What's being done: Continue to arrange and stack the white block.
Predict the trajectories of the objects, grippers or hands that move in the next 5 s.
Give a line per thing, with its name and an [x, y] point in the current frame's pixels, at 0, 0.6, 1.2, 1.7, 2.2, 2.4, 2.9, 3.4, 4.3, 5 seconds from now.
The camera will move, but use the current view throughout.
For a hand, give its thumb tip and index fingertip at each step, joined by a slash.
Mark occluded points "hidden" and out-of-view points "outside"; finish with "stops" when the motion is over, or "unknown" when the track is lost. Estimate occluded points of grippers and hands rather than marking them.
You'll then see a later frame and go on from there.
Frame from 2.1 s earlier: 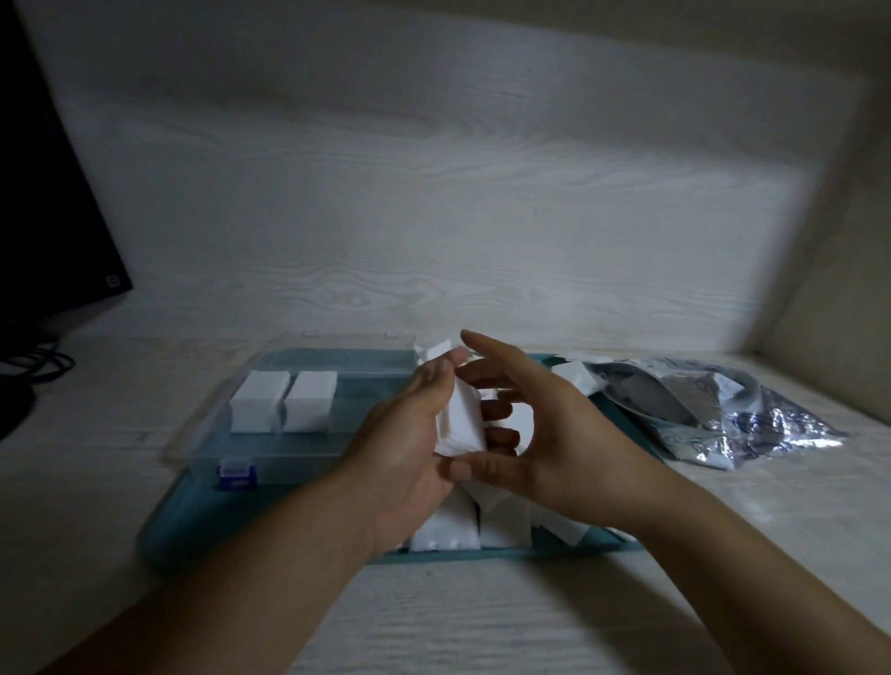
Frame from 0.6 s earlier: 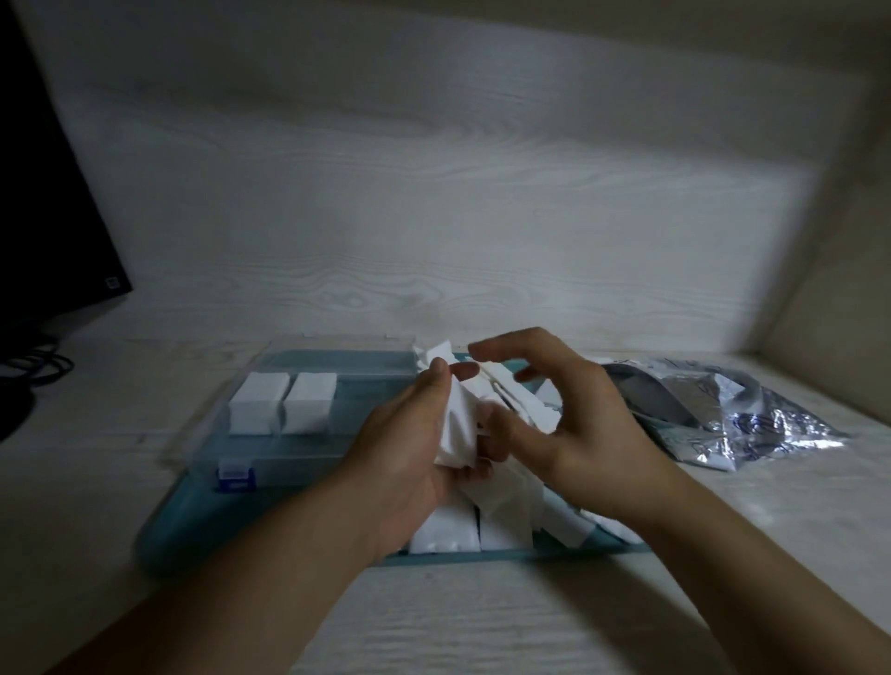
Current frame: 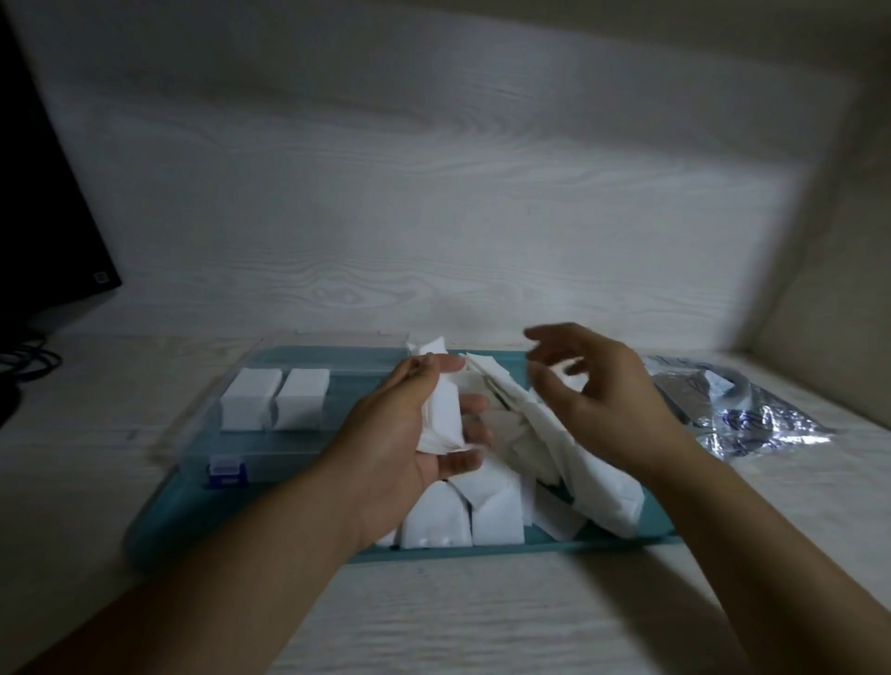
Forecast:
stack of white cotton pads: [441, 415] [434, 409] [456, 421] [455, 418] [443, 416] [443, 415] [463, 423] [455, 414] [421, 391] [428, 401]
white cotton pad: hidden [537, 381] [467, 417] hidden hidden hidden hidden hidden hidden hidden
white cotton pad: hidden hidden hidden hidden [542, 417] [545, 391] [474, 415] hidden hidden hidden
left hand: [435, 359]/[474, 366] [438, 354]/[468, 367] [445, 365]/[488, 371] [448, 367]/[480, 355] [434, 361]/[470, 370] [434, 362]/[474, 369] [452, 367]/[493, 373] [452, 363]/[480, 361] [414, 334]/[450, 345] [424, 347]/[453, 356]
right hand: [528, 366]/[523, 326] [554, 354]/[552, 353] [484, 385]/[477, 374] [447, 448]/[464, 388] [542, 424]/[531, 402] [551, 365]/[553, 364] [483, 382]/[480, 384] [456, 458]/[457, 330] [528, 378]/[522, 360] [492, 440]/[478, 426]

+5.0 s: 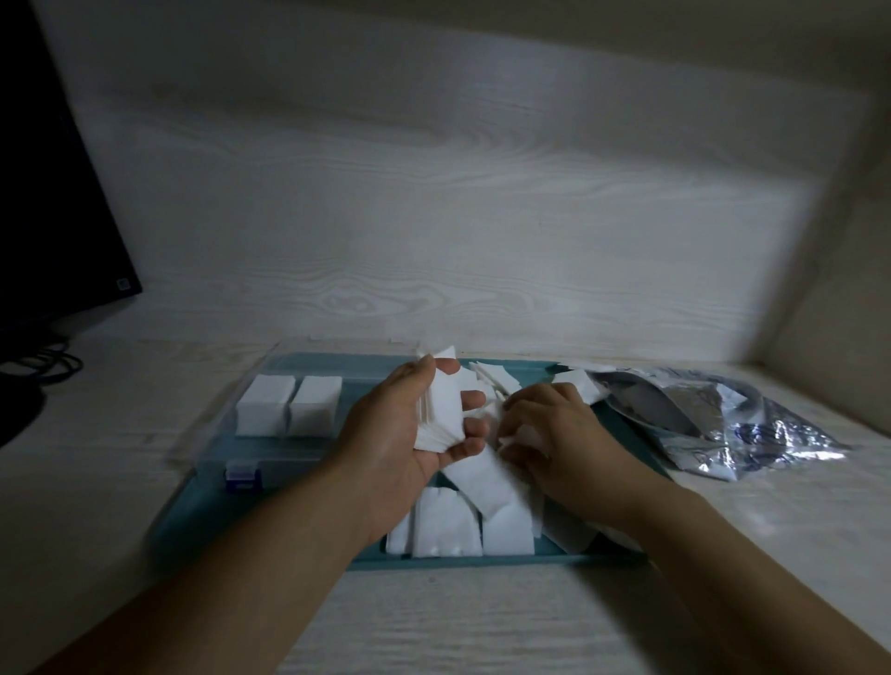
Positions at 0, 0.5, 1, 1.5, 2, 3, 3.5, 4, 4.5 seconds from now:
stack of white cotton pads: [440, 411] [437, 408] [441, 412] [439, 411] [471, 430] [455, 419] [462, 426] [462, 419] [452, 418]
white cotton pad: hidden hidden [556, 472] [544, 397] [481, 422] hidden hidden hidden hidden
white cotton pad: hidden hidden hidden hidden hidden [551, 514] [514, 407] [470, 417] hidden
left hand: [437, 357]/[466, 367] [432, 356]/[461, 363] [433, 358]/[464, 368] [431, 356]/[464, 363] [468, 378]/[498, 379] [443, 367]/[476, 374] [456, 376]/[489, 378] [454, 370]/[488, 372] [442, 366]/[472, 370]
right hand: [502, 449]/[488, 436] [535, 384]/[534, 371] [552, 494]/[540, 439] [535, 376]/[536, 380] [496, 395]/[487, 391] [538, 518]/[527, 477] [529, 388]/[520, 384] [522, 381]/[519, 395] [509, 499]/[508, 484]

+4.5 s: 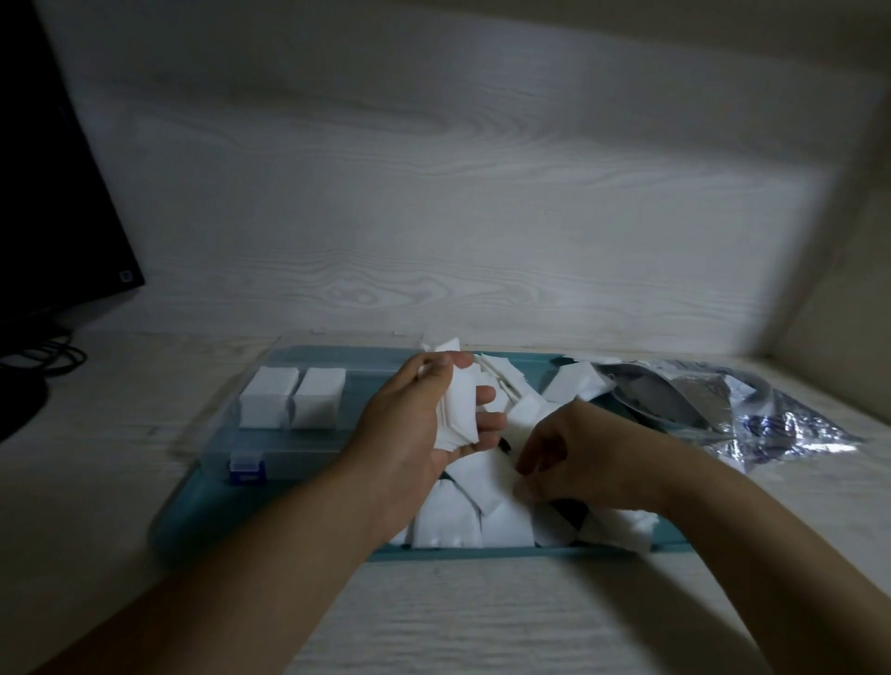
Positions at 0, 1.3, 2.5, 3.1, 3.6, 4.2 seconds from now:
stack of white cotton pads: [457, 409] [458, 409] [474, 413] [478, 421] stops
white cotton pad: [507, 520] [532, 437] [484, 403] hidden hidden hidden
left hand: [446, 357]/[476, 361] [447, 361]/[477, 367] [465, 366]/[490, 351] [486, 388]/[499, 356] [488, 372]/[518, 366] [507, 392]/[505, 347]
right hand: [514, 491]/[513, 476] [540, 385]/[526, 373] [473, 457]/[477, 332] [489, 461]/[486, 326] [487, 461]/[483, 335] [489, 463]/[480, 338]

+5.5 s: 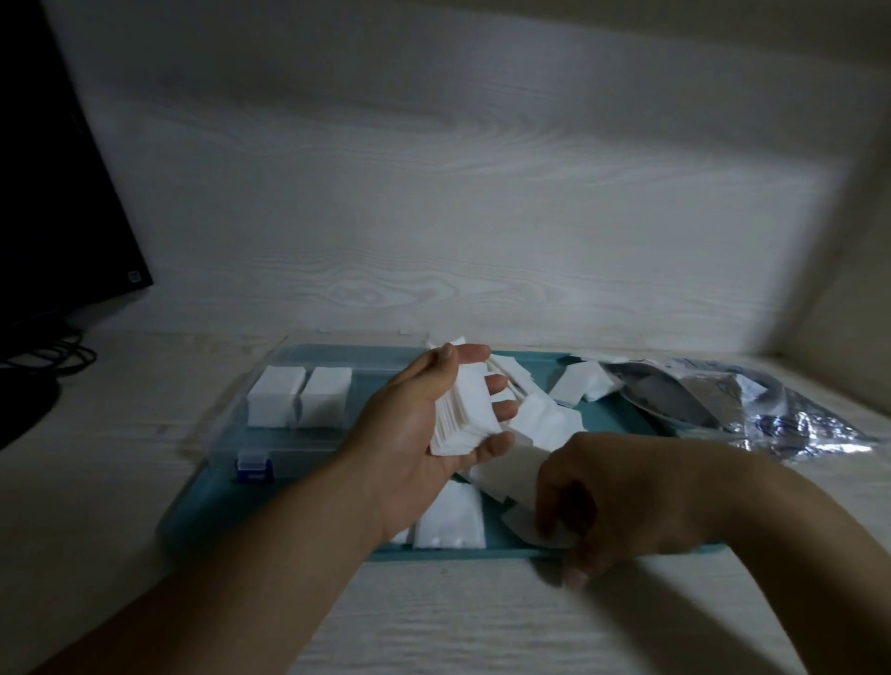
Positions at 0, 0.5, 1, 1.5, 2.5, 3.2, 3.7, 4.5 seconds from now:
stack of white cotton pads: [464, 411] [472, 440] [481, 448] [484, 448] [449, 409] [455, 414] [465, 413] [466, 412]
white cotton pad: [536, 525] [512, 431] [520, 442] [524, 440] hidden hidden hidden hidden
white cotton pad: hidden hidden hidden hidden [511, 466] [522, 367] [497, 390] [473, 398]
left hand: [456, 348]/[496, 354] [490, 375]/[524, 375] [506, 381]/[536, 390] [511, 382]/[539, 390] [442, 341]/[478, 349] [456, 356]/[486, 354] [474, 362]/[496, 341] [478, 416]/[496, 346]
right hand: [561, 579]/[534, 530] [535, 418]/[524, 421] [535, 435]/[524, 400] [538, 418]/[530, 390] [510, 451]/[505, 417] [544, 378]/[539, 387] [504, 397]/[505, 411] [483, 408]/[482, 435]

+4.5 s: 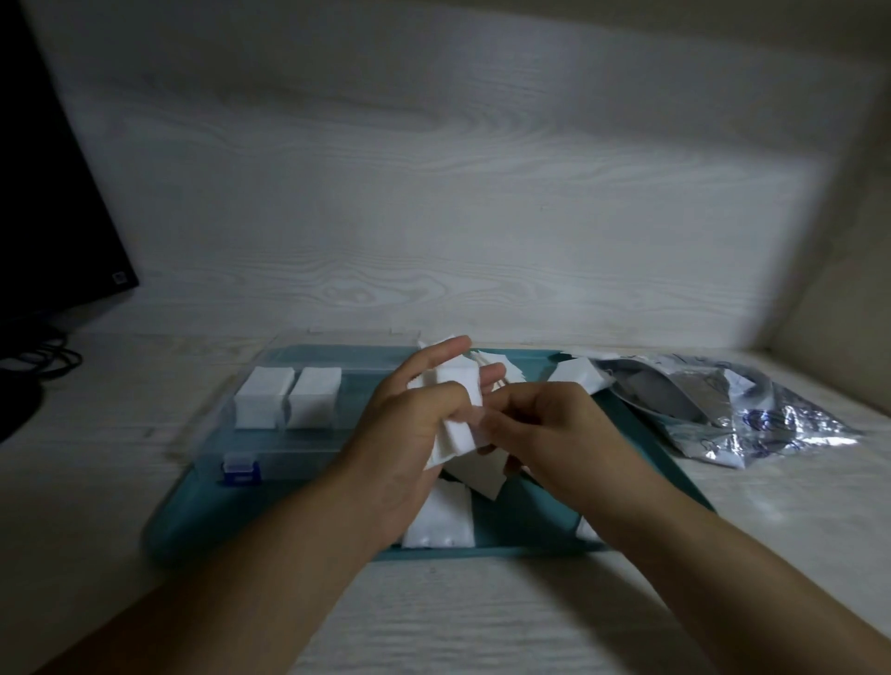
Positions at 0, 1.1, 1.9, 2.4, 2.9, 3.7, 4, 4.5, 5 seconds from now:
stack of white cotton pads: [454, 411] [477, 390] [440, 359] [441, 362] [441, 365] [451, 376] [467, 385] [480, 384] [479, 378]
white cotton pad: hidden [475, 460] [475, 460] [475, 460] [491, 427] [488, 374] [488, 383] [490, 383] [479, 378]
left hand: [466, 414]/[483, 344] [484, 378]/[488, 362] [436, 355]/[421, 323] [435, 357]/[430, 339] [434, 361]/[427, 341] [467, 367]/[457, 348] [464, 376]/[468, 355] [479, 352]/[476, 356] [468, 371]/[464, 345]
right hand: [471, 406]/[470, 434] [499, 371]/[485, 389] [482, 410]/[481, 404] [480, 433]/[468, 401] [487, 426]/[495, 421] [498, 388]/[491, 391] [488, 389]/[500, 399] [490, 386]/[507, 397] [507, 379]/[506, 377]

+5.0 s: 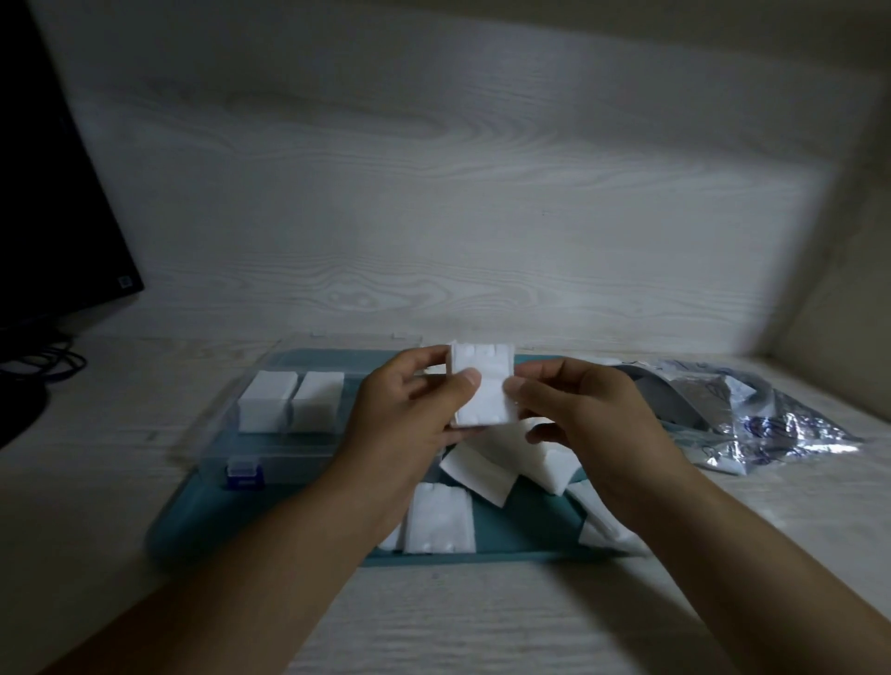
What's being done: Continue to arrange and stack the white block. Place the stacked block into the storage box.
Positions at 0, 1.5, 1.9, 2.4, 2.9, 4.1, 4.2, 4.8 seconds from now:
stack of white cotton pads: [482, 384] [359, 403] [360, 404] [354, 399] [363, 394] stops
white cotton pad: hidden hidden hidden hidden hidden [550, 460] [548, 456] [552, 384]
left hand: [470, 376]/[466, 351] [323, 378]/[353, 380] [325, 382]/[339, 405] [333, 373]/[359, 362] [408, 411]/[396, 379] [513, 488]/[518, 474] [513, 482]/[517, 485] [491, 410]/[501, 377]
right hand: [509, 385]/[508, 383] [369, 381]/[393, 372] [367, 391]/[388, 379] [427, 311]/[424, 318] [534, 408]/[513, 390] [537, 411]/[540, 381] [517, 467]/[520, 414] [585, 359]/[558, 350]

